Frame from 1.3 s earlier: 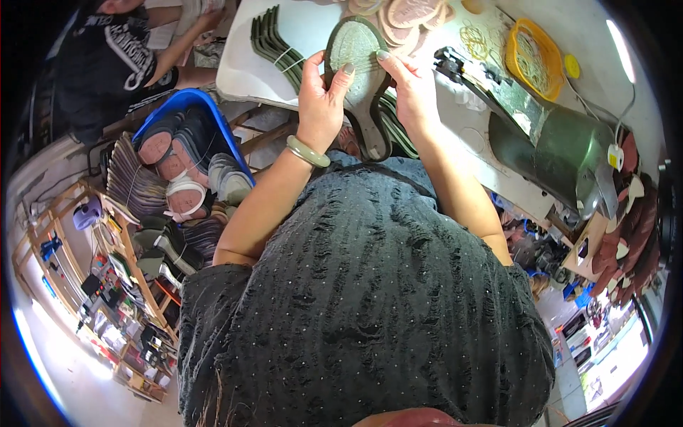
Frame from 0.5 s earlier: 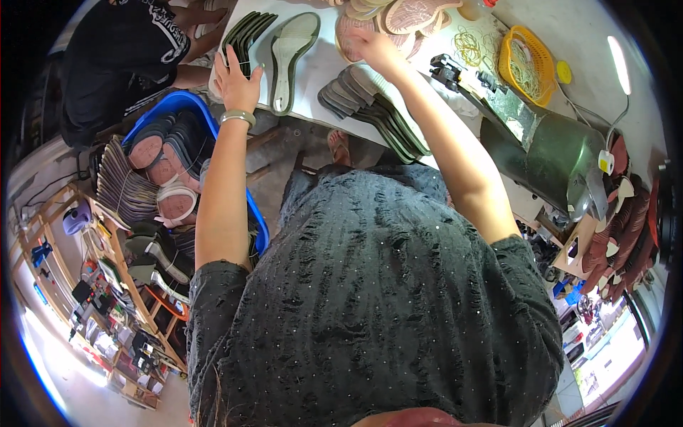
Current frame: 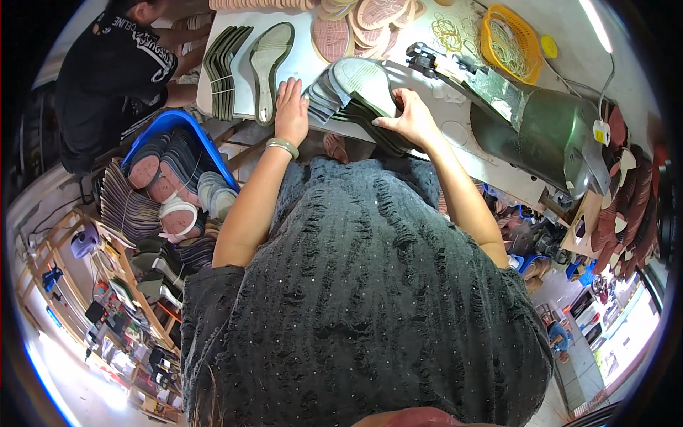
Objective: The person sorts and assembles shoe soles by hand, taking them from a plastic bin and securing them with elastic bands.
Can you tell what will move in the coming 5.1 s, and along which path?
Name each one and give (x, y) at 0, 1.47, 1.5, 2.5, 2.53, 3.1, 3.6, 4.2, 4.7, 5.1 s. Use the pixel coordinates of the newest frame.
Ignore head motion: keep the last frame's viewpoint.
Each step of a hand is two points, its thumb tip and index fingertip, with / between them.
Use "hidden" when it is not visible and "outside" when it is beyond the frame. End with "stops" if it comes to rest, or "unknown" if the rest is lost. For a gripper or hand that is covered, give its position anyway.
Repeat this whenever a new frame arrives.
green-edged grey shoe sole: (370, 88) (385, 59) (384, 59) (424, 84) (426, 83) (427, 46) (408, 63) (424, 77) (401, 74) (375, 83)
left hand: (303, 99)/(297, 81) (382, 76)/(390, 61) (383, 75)/(391, 62) (427, 69)/(435, 49) (428, 69)/(437, 50) (441, 44)/(451, 44) (418, 54)/(423, 37) (431, 58)/(413, 37) (399, 48)/(398, 38) (372, 69)/(357, 53)
right hand: (379, 123)/(397, 91) (423, 57)/(418, 48) (417, 60)/(417, 47) (423, 107)/(406, 115) (425, 106)/(408, 114) (436, 74)/(419, 82) (443, 72)/(426, 82) (408, 104)/(408, 104) (412, 94)/(398, 91) (391, 83)/(382, 85)

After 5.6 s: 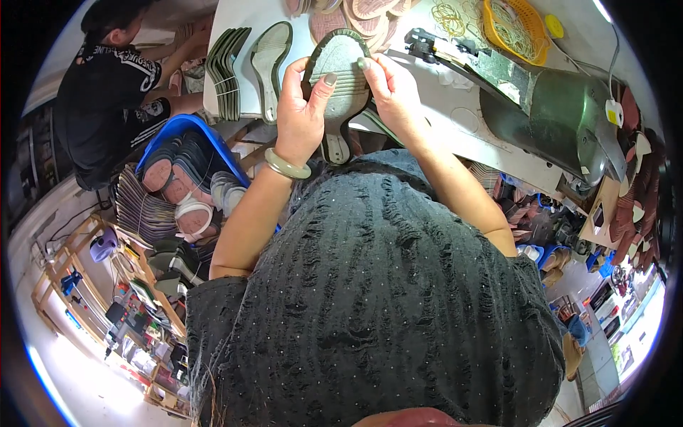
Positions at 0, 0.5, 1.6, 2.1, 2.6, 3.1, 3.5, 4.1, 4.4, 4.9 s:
green-edged grey shoe sole: (336, 88) (331, 94) (256, 70) (256, 70) hidden hidden hidden hidden hidden hidden
green-edged grey shoe sole: hidden hidden (368, 80) (299, 55) (265, 49) (266, 59) stops
green-edged grey shoe sole: hidden hidden hidden (356, 89) (356, 89) (350, 86) (375, 80) (305, 111) (290, 140) (230, 160)
left hand: (333, 77)/(318, 62) (341, 94)/(306, 64) (324, 83)/(309, 65) (316, 63)/(289, 45) (295, 76)/(271, 55) (334, 114)/(324, 80) (329, 105)/(328, 75) (325, 83)/(333, 63) (295, 56)/(341, 51) (319, 71)/(343, 65)
right hand: (367, 61)/(366, 72) (361, 49)/(355, 65) (389, 116)/(398, 83) (315, 101)/(325, 66) (383, 117)/(388, 84) (384, 121)/(391, 100) (402, 103)/(401, 87) (368, 123)/(379, 86) (376, 104)/(360, 83) (369, 117)/(368, 96)

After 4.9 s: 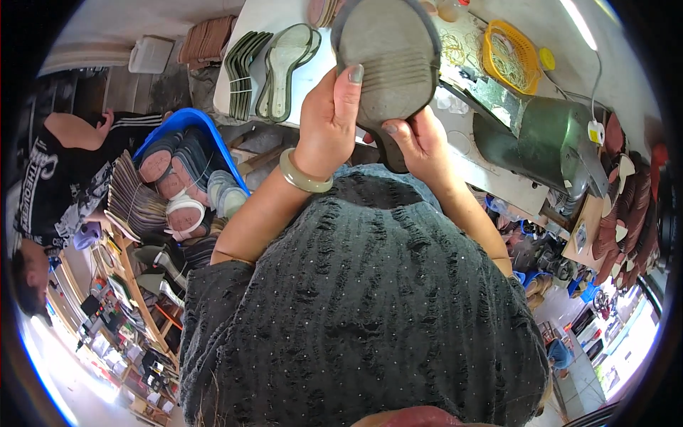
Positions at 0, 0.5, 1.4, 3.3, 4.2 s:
green-edged grey shoe sole: (386, 73) (397, 73) (390, 83) (440, 54) (421, 83)
left hand: (354, 75)/(368, 75) (378, 95)/(384, 81) (374, 81)/(382, 71) (443, 52)/(445, 51) (429, 67)/(423, 49)
right hand: (384, 124)/(382, 108) (424, 63)/(412, 58) (395, 90)/(403, 75) (440, 83)/(427, 88) (405, 107)/(402, 105)

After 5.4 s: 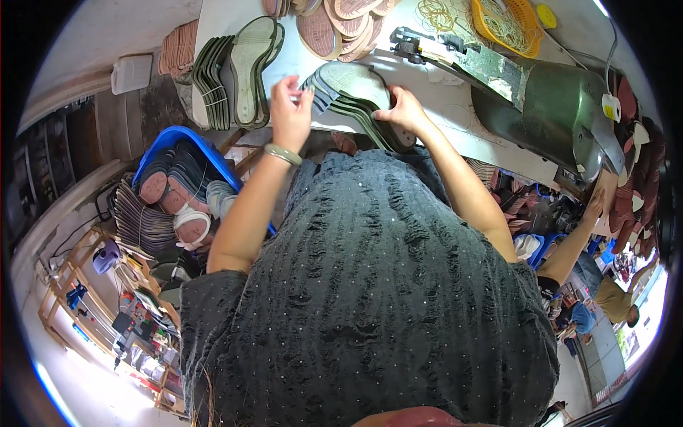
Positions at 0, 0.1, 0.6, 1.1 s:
green-edged grey shoe sole: (365, 91) (363, 84) (368, 72) (424, 74)
left hand: (306, 86)/(295, 75) (303, 89)/(302, 83) (304, 49)/(339, 40) (344, 27)/(419, 47)
right hand: (378, 112)/(387, 87) (379, 106)/(386, 87) (386, 102)/(384, 82) (436, 119)/(396, 101)

